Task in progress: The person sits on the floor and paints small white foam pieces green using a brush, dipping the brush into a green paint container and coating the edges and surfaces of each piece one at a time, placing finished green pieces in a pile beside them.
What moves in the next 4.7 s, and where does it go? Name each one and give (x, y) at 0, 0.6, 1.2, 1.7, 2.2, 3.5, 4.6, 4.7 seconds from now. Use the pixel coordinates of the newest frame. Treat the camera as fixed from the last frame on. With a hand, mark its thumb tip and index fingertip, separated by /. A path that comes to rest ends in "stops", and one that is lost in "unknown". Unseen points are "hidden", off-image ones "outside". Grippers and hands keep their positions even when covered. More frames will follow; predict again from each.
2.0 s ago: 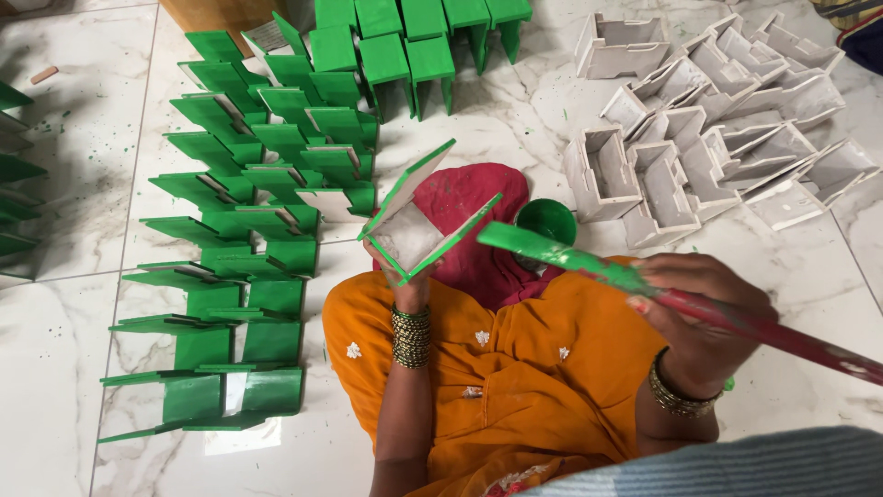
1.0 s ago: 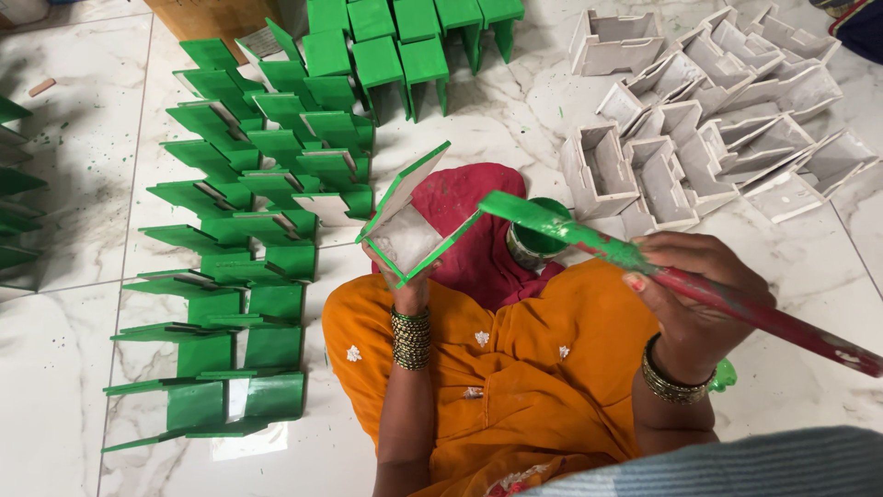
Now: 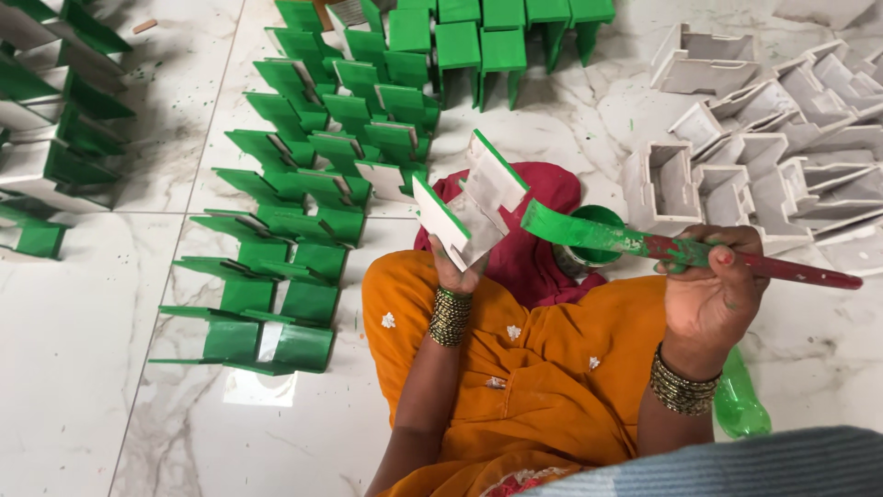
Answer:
red-handled paintbrush: (690, 253) (624, 285) (555, 284) (562, 301) (561, 304) (557, 318) stops
right hand: (722, 261)/(718, 250) (610, 290)/(632, 272) (534, 282)/(557, 266) (540, 296)/(564, 282) (538, 299)/(557, 285) (536, 311)/(556, 302) (541, 330)/(560, 324) (542, 327)/(557, 316)

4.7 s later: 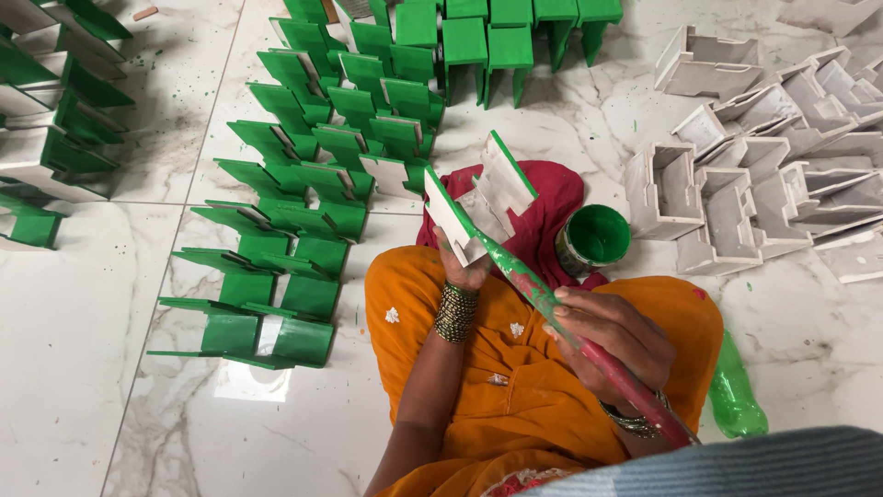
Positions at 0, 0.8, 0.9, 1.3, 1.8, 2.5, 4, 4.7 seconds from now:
white U-shaped foam piece with green edges: (481, 203) (485, 205) (485, 206) (472, 214) (454, 218) (457, 216) (510, 222) (512, 221)
red-handled paintbrush: (568, 323) (587, 327) (591, 327) (735, 312) (640, 246) (679, 252) (668, 205) (668, 204)
left hand: (433, 225)/(463, 211) (436, 224)/(465, 213) (434, 223)/(467, 211) (425, 227)/(463, 206) (417, 236)/(448, 213) (421, 236)/(454, 214) (457, 228)/(491, 212) (456, 226)/(492, 216)
right hand: (552, 325)/(568, 315) (558, 320)/(578, 308) (563, 321)/(585, 309) (706, 299)/(740, 289) (613, 242)/(629, 237) (655, 245)/(672, 242) (682, 215)/(688, 194) (675, 215)/(681, 194)

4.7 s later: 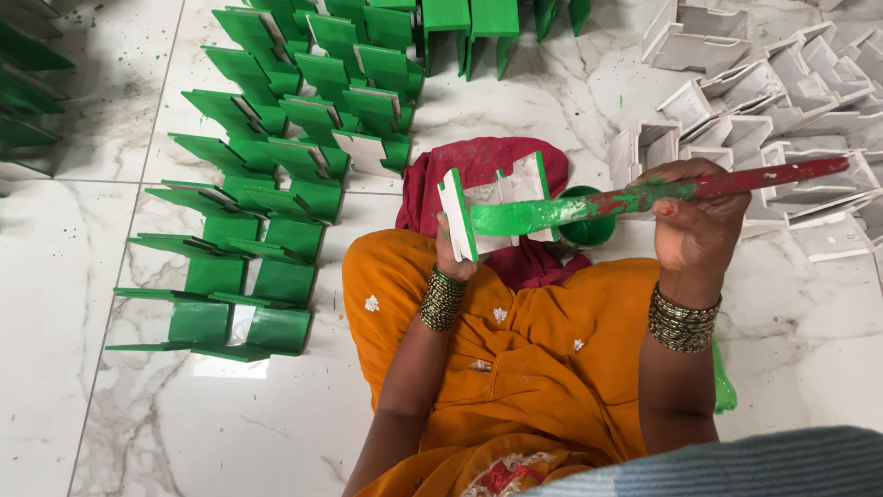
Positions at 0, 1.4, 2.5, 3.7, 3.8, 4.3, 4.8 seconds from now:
white U-shaped foam piece with green edges: (494, 204) (467, 187) (479, 187) stops
red-handled paintbrush: (655, 195) (626, 242) (597, 199) (592, 201) (593, 197) (598, 202) (603, 208)
right hand: (661, 206)/(668, 185) (615, 254)/(641, 236) (588, 212)/(610, 191) (581, 213)/(602, 195) (583, 209)/(605, 190) (583, 214)/(603, 195) (588, 219)/(607, 201)

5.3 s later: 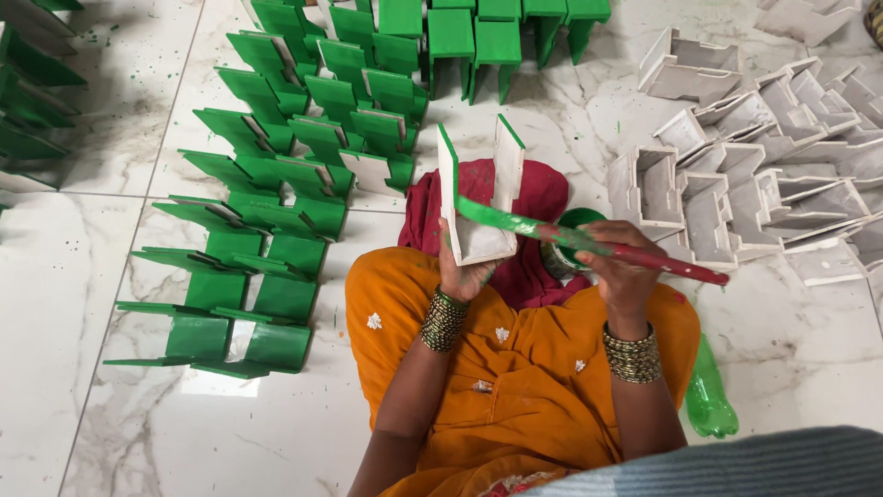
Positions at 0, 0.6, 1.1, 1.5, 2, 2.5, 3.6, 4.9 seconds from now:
red-handled paintbrush: (590, 243) (672, 238) (656, 229) (651, 224) (657, 219) (669, 218) (641, 238) (657, 238)
right hand: (580, 252)/(597, 234) (668, 253)/(696, 234) (646, 241)/(667, 219) (645, 238)/(666, 215) (651, 232)/(672, 210) (663, 230)/(688, 209) (619, 242)/(646, 230) (632, 240)/(660, 229)

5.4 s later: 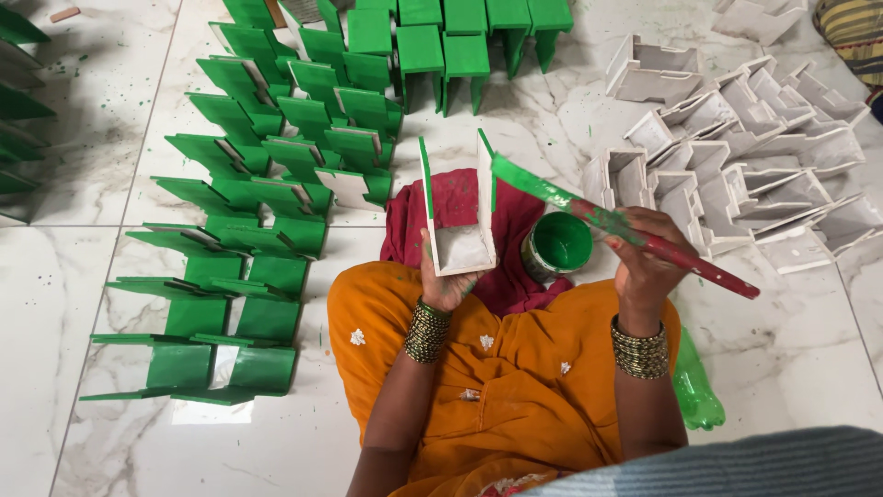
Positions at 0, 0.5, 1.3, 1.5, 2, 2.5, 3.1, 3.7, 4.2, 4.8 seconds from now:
red-handled paintbrush: (624, 229) (609, 250) (591, 237) (574, 240) (576, 236) (584, 228) (594, 229) (600, 242) (602, 248) (614, 255)
right hand: (609, 236)/(634, 221) (602, 262)/(620, 243) (585, 250)/(603, 233) (569, 253)/(584, 236) (574, 244)/(589, 226) (585, 232)/(594, 220) (590, 232)/(604, 221) (599, 245)/(611, 232) (598, 255)/(613, 240) (608, 262)/(621, 245)

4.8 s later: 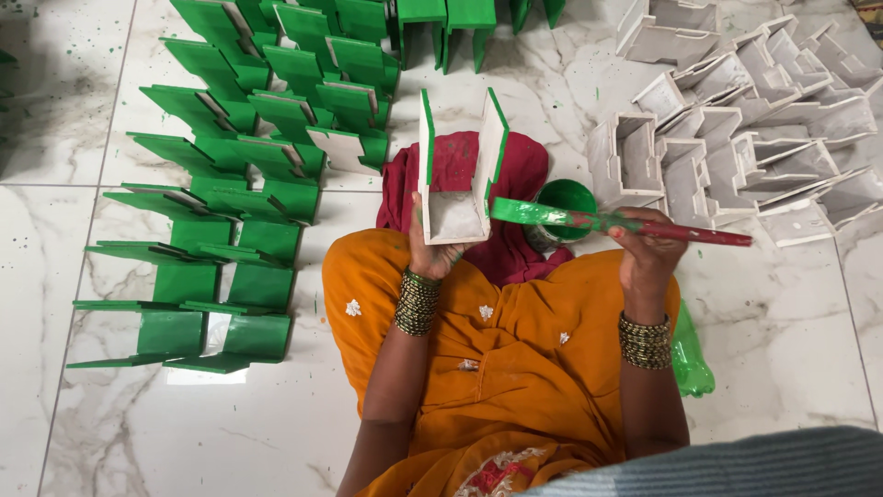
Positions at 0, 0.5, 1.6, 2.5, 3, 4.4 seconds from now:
red-handled paintbrush: (621, 224) (634, 227) (614, 240) (617, 231) (611, 218) (601, 252)
right hand: (614, 231)/(629, 214) (625, 231)/(642, 216) (601, 245)/(616, 229) (619, 227)/(626, 224) (610, 210)/(613, 209) (590, 247)/(602, 242)

